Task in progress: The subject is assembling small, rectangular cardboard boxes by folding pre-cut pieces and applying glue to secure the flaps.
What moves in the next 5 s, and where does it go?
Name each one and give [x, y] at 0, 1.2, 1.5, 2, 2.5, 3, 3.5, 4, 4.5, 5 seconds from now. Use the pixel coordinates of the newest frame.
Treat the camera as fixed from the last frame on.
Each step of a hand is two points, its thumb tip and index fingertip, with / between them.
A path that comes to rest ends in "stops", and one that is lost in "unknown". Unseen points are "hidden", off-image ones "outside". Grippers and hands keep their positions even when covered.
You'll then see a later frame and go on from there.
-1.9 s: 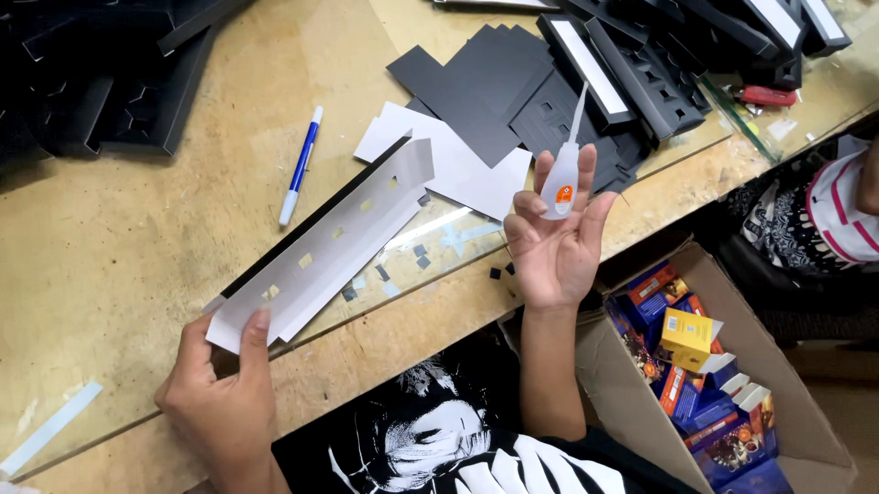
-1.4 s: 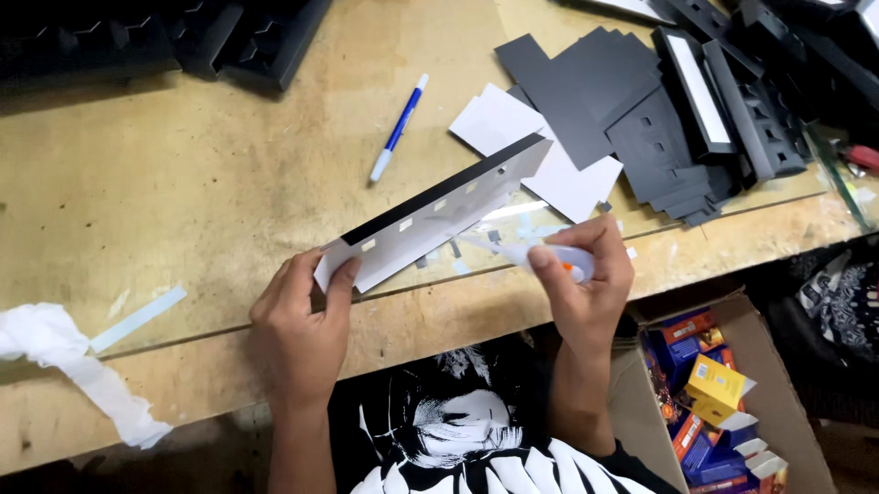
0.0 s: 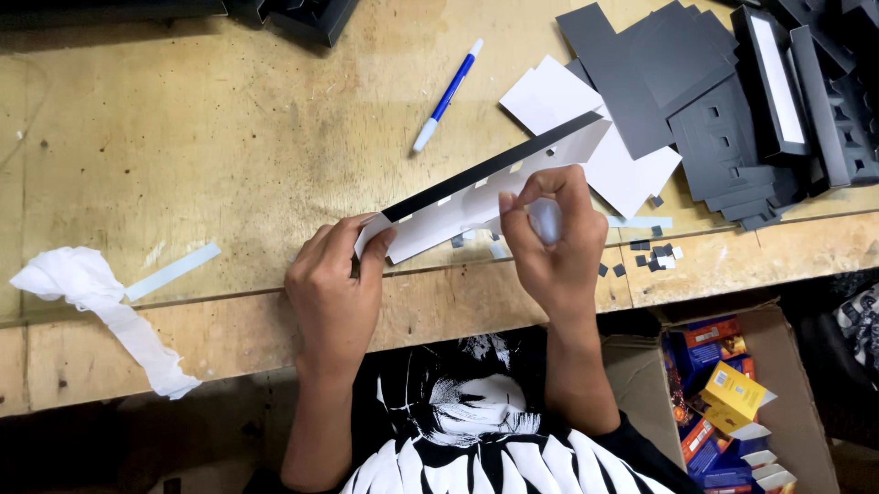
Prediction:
small translucent glue bottle: [544, 220] [540, 218] [588, 200] [575, 200] [611, 196] [609, 196] [549, 213] [483, 234] [592, 191] [611, 187]
right hand: [507, 196]/[520, 206] [507, 196]/[522, 203] [559, 172]/[574, 176] [547, 172]/[561, 179] [591, 163]/[605, 169] [586, 164]/[602, 173] [518, 185]/[535, 196] [450, 213]/[465, 219] [566, 163]/[581, 171] [592, 157]/[606, 169]

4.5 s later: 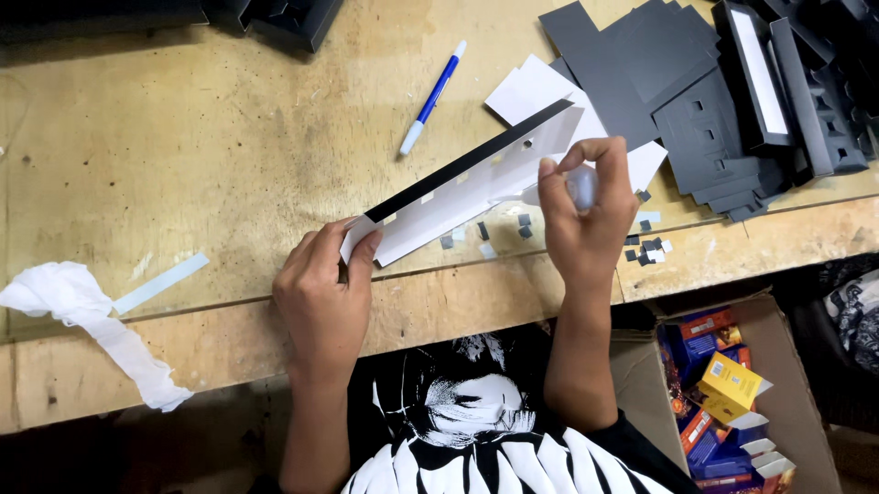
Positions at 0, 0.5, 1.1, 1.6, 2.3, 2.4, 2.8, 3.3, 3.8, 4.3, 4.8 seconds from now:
black-and-white folded box blank with square holes: [461, 182] [462, 186] [460, 187] [459, 188] [455, 188] [456, 189] [454, 189] [434, 177] [392, 179] [387, 173] [411, 176]
small translucent glue bottle: [577, 188] [590, 183] [577, 180] [557, 168] [547, 161] [601, 165] [757, 257] [767, 254] [778, 252] [760, 247] [760, 247]
left hand: [377, 231]/[361, 227] [383, 233]/[359, 232] [378, 236]/[356, 234] [380, 236]/[357, 233] [375, 235]/[349, 237] [375, 236]/[349, 242] [373, 241]/[344, 229] [355, 236]/[322, 228] [316, 245]/[283, 246] [327, 248]/[276, 238] [344, 250]/[313, 238]
right hand: [550, 161]/[565, 168] [576, 154]/[590, 165] [568, 156]/[584, 164] [557, 154]/[565, 154] [558, 146]/[561, 141] [601, 134]/[612, 134] [806, 253]/[782, 252] [759, 254]/[816, 249] [766, 246]/[809, 257] [834, 256]/[875, 271] [608, 108]/[616, 57]

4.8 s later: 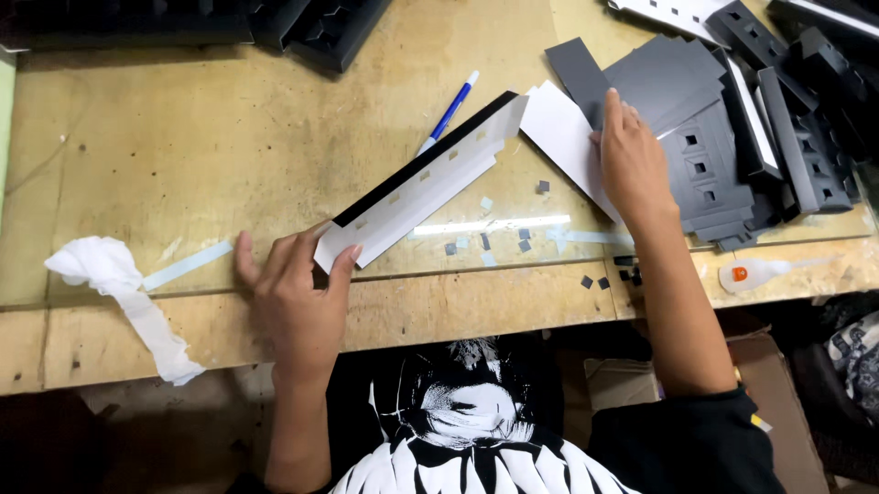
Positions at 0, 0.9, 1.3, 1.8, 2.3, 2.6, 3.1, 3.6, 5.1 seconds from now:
plain rectangular card, black on one side and white on the other: [574, 148] [574, 148] [595, 166] [542, 212] [409, 240] [410, 236] [414, 234] [410, 234] [423, 231]
left hand: [357, 244]/[330, 230] [351, 248]/[333, 241] [345, 245]/[327, 240] [337, 240]/[322, 237] stops
right hand: [607, 136]/[616, 92] [578, 129]/[612, 110] [555, 173]/[592, 142] [557, 204]/[547, 201] [412, 258]/[386, 242] [410, 257]/[386, 240] [416, 259]/[390, 240] [414, 268]/[373, 246] [470, 220]/[442, 190]

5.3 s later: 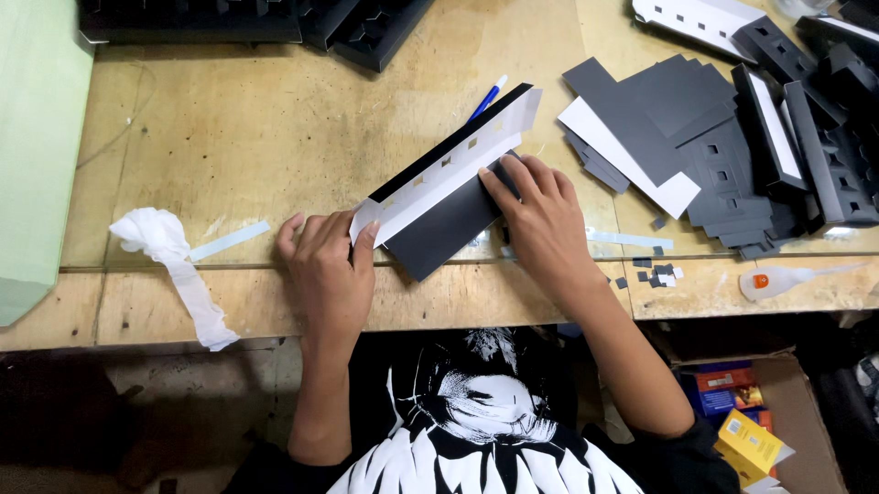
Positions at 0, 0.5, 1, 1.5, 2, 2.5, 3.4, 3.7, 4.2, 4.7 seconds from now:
black-and-white folded box blank with square holes: [444, 165] [447, 164] [437, 163] [417, 209] [395, 185] [415, 210] [450, 234] [443, 237] [562, 171] [562, 171]
plain rectangular card, black on one side and white on the other: [456, 217] [456, 213] [463, 218] [441, 239] [429, 211] [440, 219] [474, 235] [466, 237] [546, 162] [546, 162]
left hand: [374, 220]/[360, 212] [376, 221]/[362, 215] [375, 229]/[355, 234] [329, 250]/[321, 225] [354, 307]/[363, 215] [468, 211]/[480, 171] [461, 233]/[462, 175] [460, 224]/[450, 187] [350, 225]/[337, 166] outside
right hand: [505, 199]/[483, 175] [517, 197]/[510, 157] [527, 179]/[525, 170] [514, 212]/[511, 209] [526, 243]/[521, 234] [517, 251]/[512, 228] [519, 307]/[532, 255] [514, 317]/[523, 258] [555, 268]/[590, 216] [595, 264]/[616, 237]

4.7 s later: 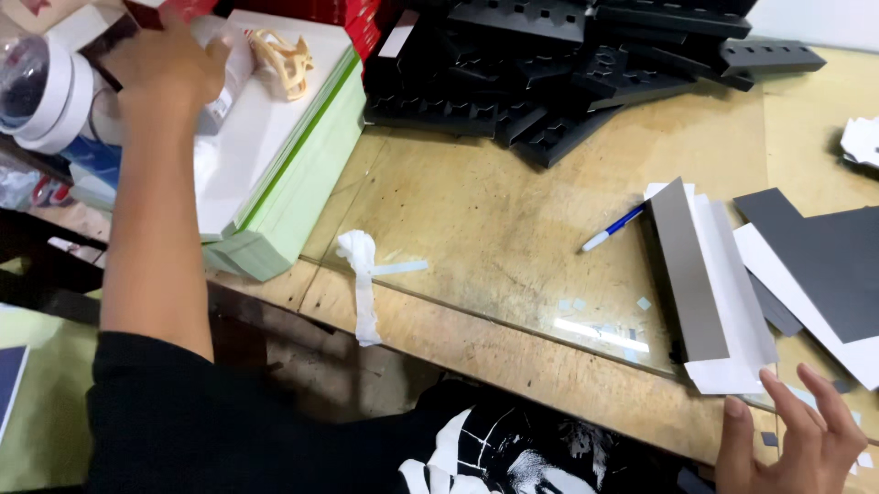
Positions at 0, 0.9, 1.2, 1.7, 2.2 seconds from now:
small orange carton with white stripes: hidden outside [431, 84] [601, 355] [581, 349]
left hand: [228, 30]/[167, 19] outside [416, 85]/[402, 50] [568, 331]/[554, 303] [552, 321]/[541, 298]
right hand: [738, 397]/[771, 376] [774, 415]/[782, 401] [756, 429]/[754, 409] [648, 415]/[655, 388] [622, 407]/[628, 384]

